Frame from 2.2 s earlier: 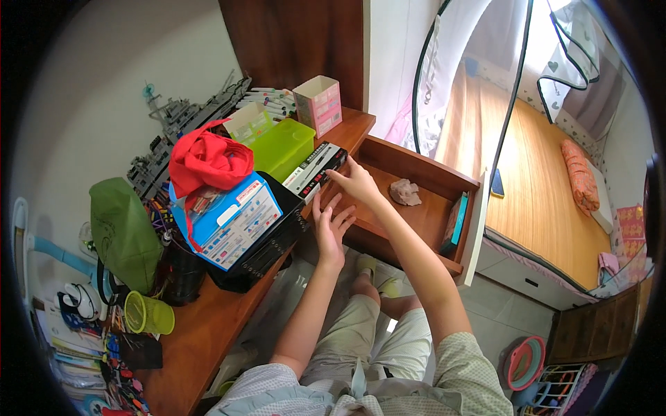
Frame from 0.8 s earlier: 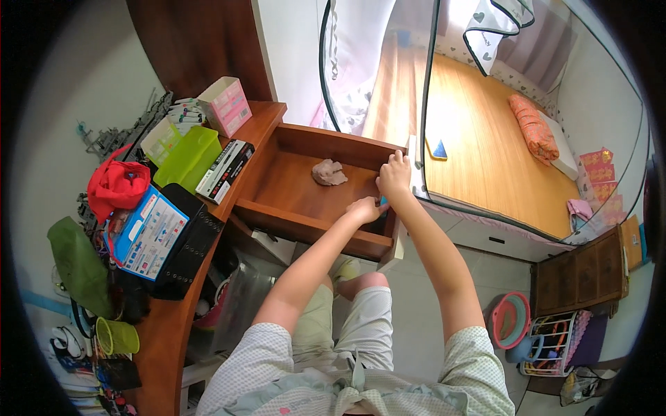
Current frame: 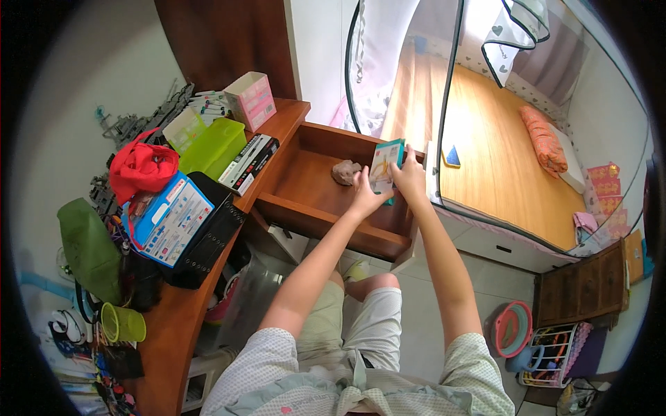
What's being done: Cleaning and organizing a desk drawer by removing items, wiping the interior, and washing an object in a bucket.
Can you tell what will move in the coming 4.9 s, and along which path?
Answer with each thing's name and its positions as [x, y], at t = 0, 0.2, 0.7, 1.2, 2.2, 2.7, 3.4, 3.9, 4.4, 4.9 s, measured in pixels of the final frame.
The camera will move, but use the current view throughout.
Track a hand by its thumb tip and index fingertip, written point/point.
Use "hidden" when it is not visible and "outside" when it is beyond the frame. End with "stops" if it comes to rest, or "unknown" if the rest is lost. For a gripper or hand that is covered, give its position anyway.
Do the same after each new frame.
teal and white product box: [386, 168] [361, 161] [275, 150] [252, 152] [252, 163] stops
pale pink cleaning cloth: [344, 172] [344, 172] [344, 172] [344, 172] [348, 194] [327, 167] [316, 171] [319, 175] [322, 195] [304, 183]
left hand: [392, 194]/[364, 167] [370, 191]/[330, 161] [289, 183]/[267, 160] [282, 190]/[268, 162] [345, 212]/[344, 196] [320, 176]/[319, 170] [318, 182]/[313, 174] [324, 185]/[317, 178] [327, 202]/[311, 196] [336, 223]/[314, 214]
right hand: [392, 165]/[410, 146] [373, 158]/[392, 143] [294, 143]/[312, 133] [266, 150]/[289, 134] [351, 212]/[347, 199] [329, 176]/[324, 167] [328, 182]/[319, 172] [333, 184]/[322, 174] [332, 200]/[316, 191] [314, 190]/[302, 184]

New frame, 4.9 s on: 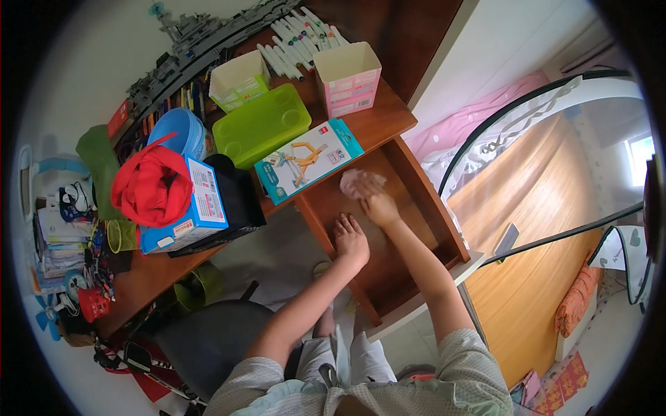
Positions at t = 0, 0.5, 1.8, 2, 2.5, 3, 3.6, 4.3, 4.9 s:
pale pink cleaning cloth: [359, 183] [376, 164] [341, 208] [355, 198] [357, 201] [375, 206] [401, 220] [425, 248] [427, 250]
left hand: [359, 239]/[348, 216] [361, 243]/[355, 225] [364, 245]/[356, 226] [365, 244]/[358, 221] [361, 246]/[355, 224] [366, 225]/[362, 200] [361, 220]/[372, 201] [349, 224]/[369, 204] [350, 224]/[369, 205]
right hand: [363, 198]/[357, 184] [376, 180]/[373, 170] [352, 219]/[340, 214] [367, 212]/[354, 205] [368, 216]/[358, 204] [372, 224]/[369, 208] [386, 247]/[385, 230] [404, 253]/[417, 240] [408, 256]/[422, 245]

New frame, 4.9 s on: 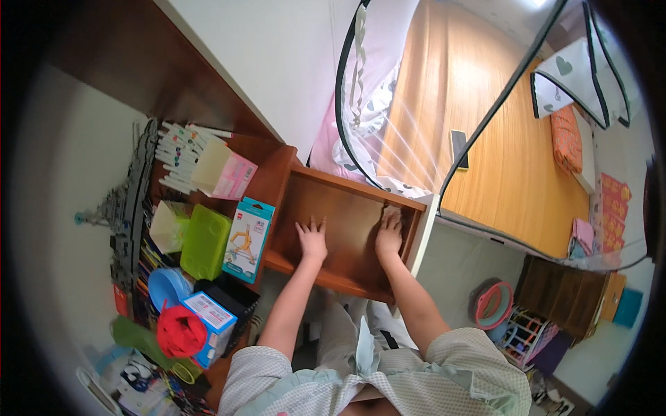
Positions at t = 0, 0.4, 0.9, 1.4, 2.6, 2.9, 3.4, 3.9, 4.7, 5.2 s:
pale pink cleaning cloth: [391, 215] [381, 241] [343, 259] [356, 259] [405, 253] [406, 229] [412, 216] [399, 282] [405, 259] [428, 202]
left hand: [322, 242]/[323, 218] [322, 239]/[325, 215] [318, 232]/[326, 214] [313, 233]/[323, 214] [369, 262]/[379, 249] [372, 258]/[382, 247] [372, 260]/[379, 251] [370, 260]/[376, 251] [399, 271]/[405, 258] [398, 275]/[400, 252]
right hand: [383, 229]/[387, 212] [378, 249]/[378, 236] [351, 268]/[339, 267] [357, 272]/[361, 272] [393, 276]/[396, 265] [403, 249]/[410, 234] [408, 238]/[412, 220] [398, 285]/[401, 279] [417, 278]/[410, 263] [414, 215]/[418, 198]

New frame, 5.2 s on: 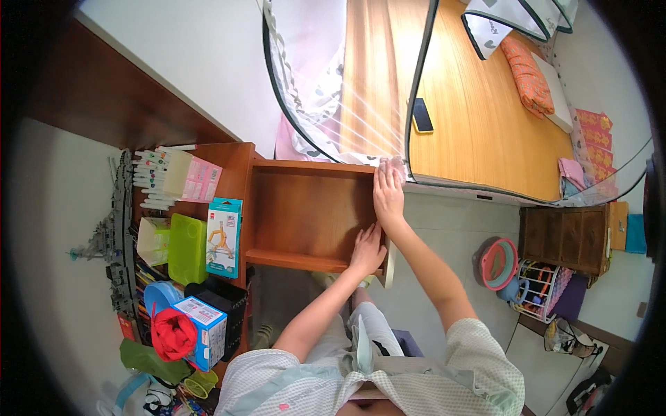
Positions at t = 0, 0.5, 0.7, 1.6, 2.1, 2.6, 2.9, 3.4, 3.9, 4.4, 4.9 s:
pale pink cleaning cloth: [393, 166] [382, 165] [321, 164] [264, 203] [259, 257] [289, 256] [355, 263] [381, 269] [384, 267] [379, 275] [444, 259]
left hand: [383, 246]/[378, 222] [349, 241]/[352, 223] [345, 245]/[348, 234] [340, 248]/[338, 237] [277, 281]/[264, 264] [299, 275]/[284, 259] [359, 288]/[349, 266] [368, 298]/[373, 277] [365, 281]/[374, 265] [364, 280]/[374, 264] [435, 251]/[437, 239]
right hand: [382, 182]/[382, 165] [374, 171]/[376, 162] [324, 172]/[321, 164] [277, 204]/[265, 196] [267, 268]/[259, 254] [297, 277]/[289, 267] [362, 282]/[352, 271] [384, 290]/[383, 285] [385, 267]/[387, 264] [381, 290]/[381, 286] [449, 253]/[441, 248]

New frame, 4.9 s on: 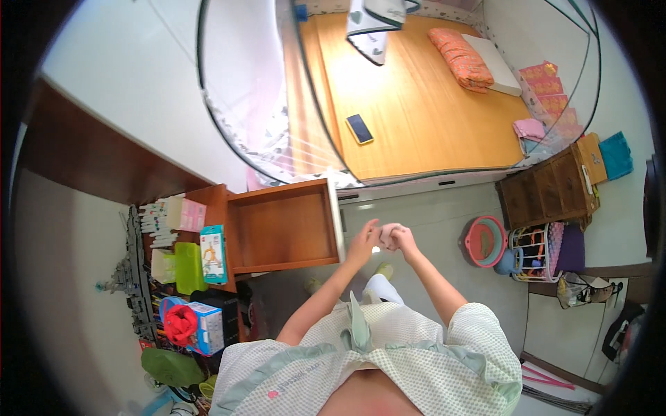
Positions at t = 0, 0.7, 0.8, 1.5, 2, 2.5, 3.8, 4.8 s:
pale pink cleaning cloth: [387, 237] [471, 218] [471, 216] [508, 228] [505, 244] [486, 244] [474, 242] [474, 243]
left hand: [374, 231]/[375, 222] [463, 202]/[461, 204] [465, 197]/[464, 200] [505, 219]/[505, 219] [503, 236]/[504, 230] [482, 240]/[480, 240] [478, 241]/[474, 242] [474, 235]/[472, 232]
right hand: [390, 231]/[383, 230] [482, 219]/[476, 216] [484, 218]/[478, 216] [516, 224]/[511, 225] [507, 254]/[504, 255] [489, 245]/[488, 243] [480, 241]/[476, 242] [479, 252]/[478, 251]

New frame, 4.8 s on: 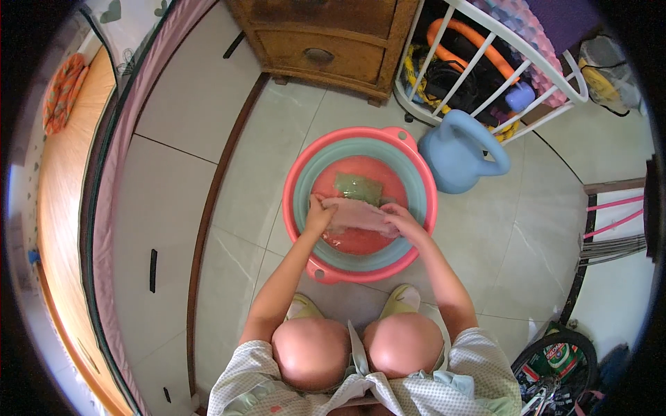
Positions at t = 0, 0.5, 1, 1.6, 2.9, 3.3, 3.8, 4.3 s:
pale pink cleaning cloth: [356, 216] [361, 234] [357, 216] [356, 233] [363, 232] [358, 238] [357, 210] [351, 221]
left hand: [337, 206]/[332, 202] [345, 238]/[346, 227] [350, 197]/[357, 203] [355, 227]/[350, 227] [363, 236]/[350, 231] [346, 244]/[343, 230] [357, 224]/[365, 221] [346, 201]/[348, 201]
right hand: [382, 220]/[381, 214] [371, 236]/[377, 228] [353, 210]/[356, 212] [368, 222]/[372, 223] [377, 224]/[376, 218] [367, 250]/[372, 238] [359, 198]/[356, 196] [361, 231]/[363, 224]

